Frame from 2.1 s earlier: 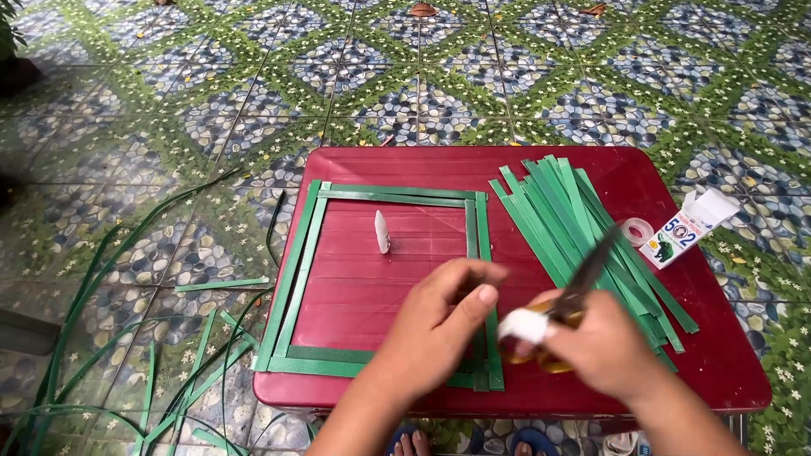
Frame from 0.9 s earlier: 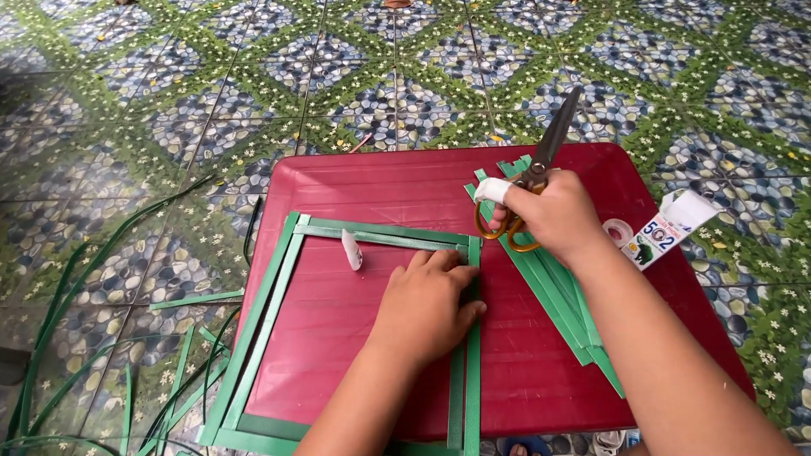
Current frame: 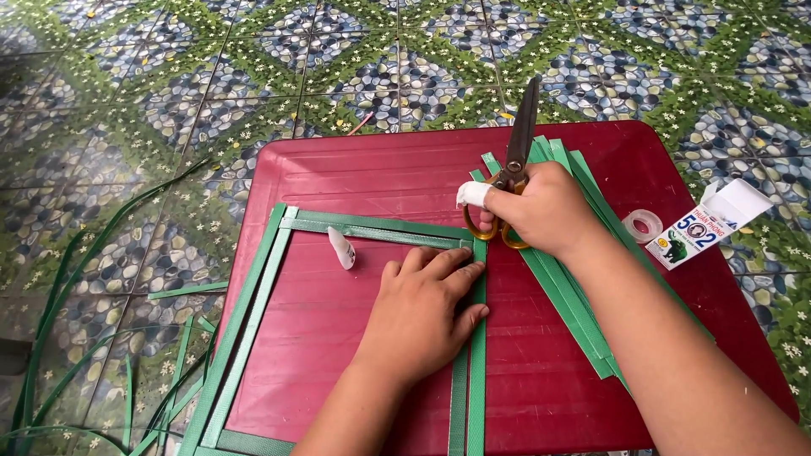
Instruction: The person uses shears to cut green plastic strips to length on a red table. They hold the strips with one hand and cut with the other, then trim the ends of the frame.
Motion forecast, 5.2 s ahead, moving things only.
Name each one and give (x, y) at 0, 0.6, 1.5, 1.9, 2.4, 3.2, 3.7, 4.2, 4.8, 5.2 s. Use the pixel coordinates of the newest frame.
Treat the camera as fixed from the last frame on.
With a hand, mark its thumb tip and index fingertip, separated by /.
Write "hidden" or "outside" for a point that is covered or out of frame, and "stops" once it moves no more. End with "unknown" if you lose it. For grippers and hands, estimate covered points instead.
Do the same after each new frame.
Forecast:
scissors with amber handles: (512, 175) (501, 182) (496, 180) (494, 188) stops
left hand: (485, 308)/(480, 263) (486, 308)/(480, 264) (547, 100)/(525, 148) (531, 96)/(498, 145) stops

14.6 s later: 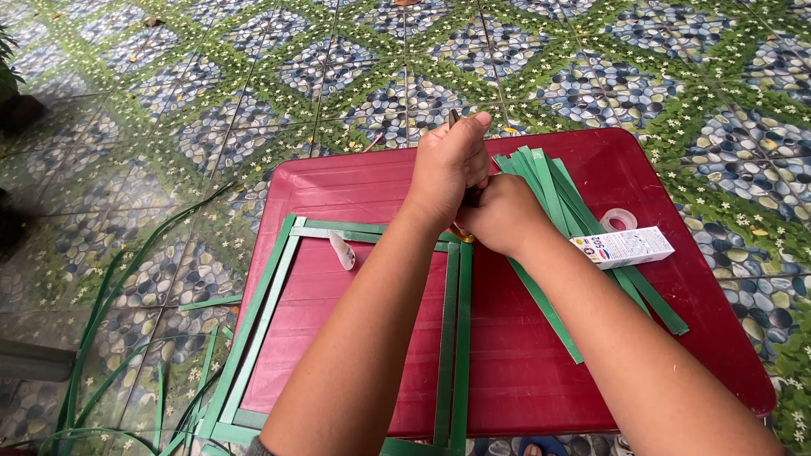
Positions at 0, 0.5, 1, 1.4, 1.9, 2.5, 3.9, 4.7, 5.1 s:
scissors with amber handles: (471, 195) (472, 197) (472, 188) (480, 182) (479, 178) (467, 188) (466, 180) (467, 189) (457, 186)
left hand: (489, 118)/(465, 153) (491, 119)/(466, 155) (477, 260)/(464, 222) (468, 339)/(460, 296) stops
right hand: (456, 215)/(462, 231) (455, 215)/(463, 230) (456, 207)/(467, 225) (446, 201)/(462, 227) (443, 199)/(454, 221) (434, 207)/(458, 235) (439, 200)/(450, 227) (430, 210)/(454, 242) (427, 207)/(448, 234)

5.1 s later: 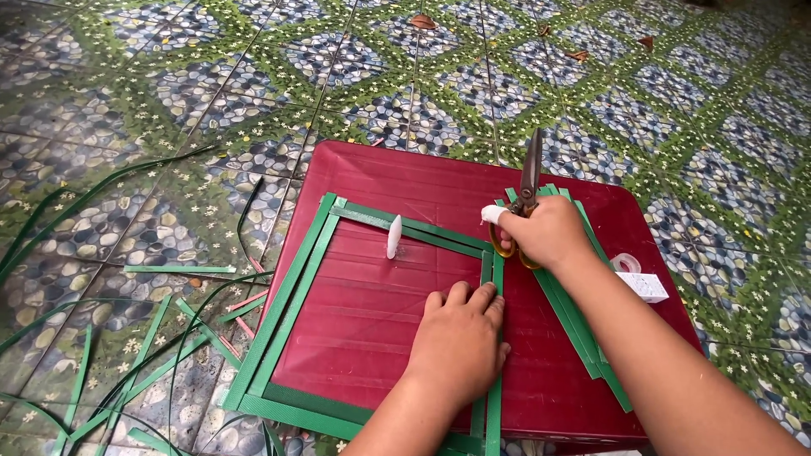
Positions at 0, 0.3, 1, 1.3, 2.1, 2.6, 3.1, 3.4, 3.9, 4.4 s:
scissors with amber handles: (526, 201) (514, 200) (514, 200) (500, 203) (506, 194) (501, 191) (514, 197) (494, 202) (496, 196) (501, 190)
left hand: (509, 345)/(503, 297) (507, 347)/(503, 298) (499, 369)/(494, 312) stops
right hand: (492, 214)/(506, 243) (482, 214)/(501, 243) (482, 215)/(501, 244) (474, 220)/(498, 243) (476, 210)/(495, 233) (476, 211)/(493, 234) (482, 217)/(500, 245) (474, 220)/(492, 240) (471, 218)/(492, 236) (478, 214)/(493, 227)

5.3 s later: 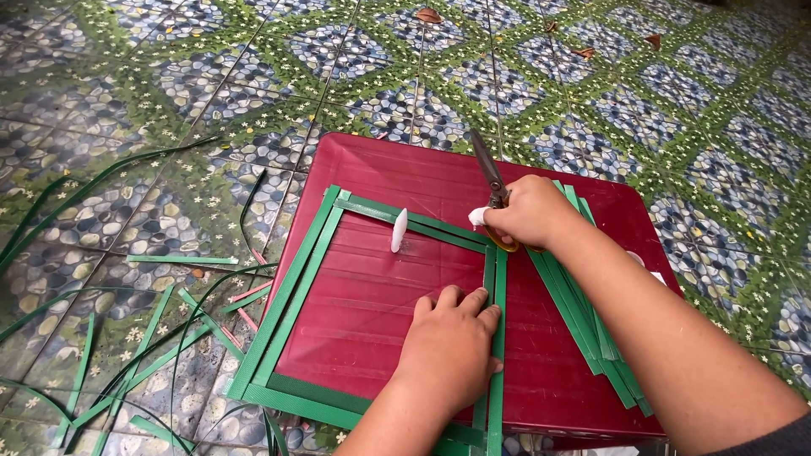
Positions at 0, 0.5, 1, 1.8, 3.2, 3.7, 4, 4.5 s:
scissors with amber handles: (498, 198) (499, 207) (520, 196) (512, 181) (504, 202) (495, 192) (493, 184) (515, 180)
right hand: (475, 216)/(502, 233) (474, 227)/(514, 233) (488, 218)/(515, 239) (483, 210)/(502, 223) (474, 221)/(497, 234) (469, 213)/(493, 230) (472, 208)/(491, 222) (494, 201)/(498, 212)

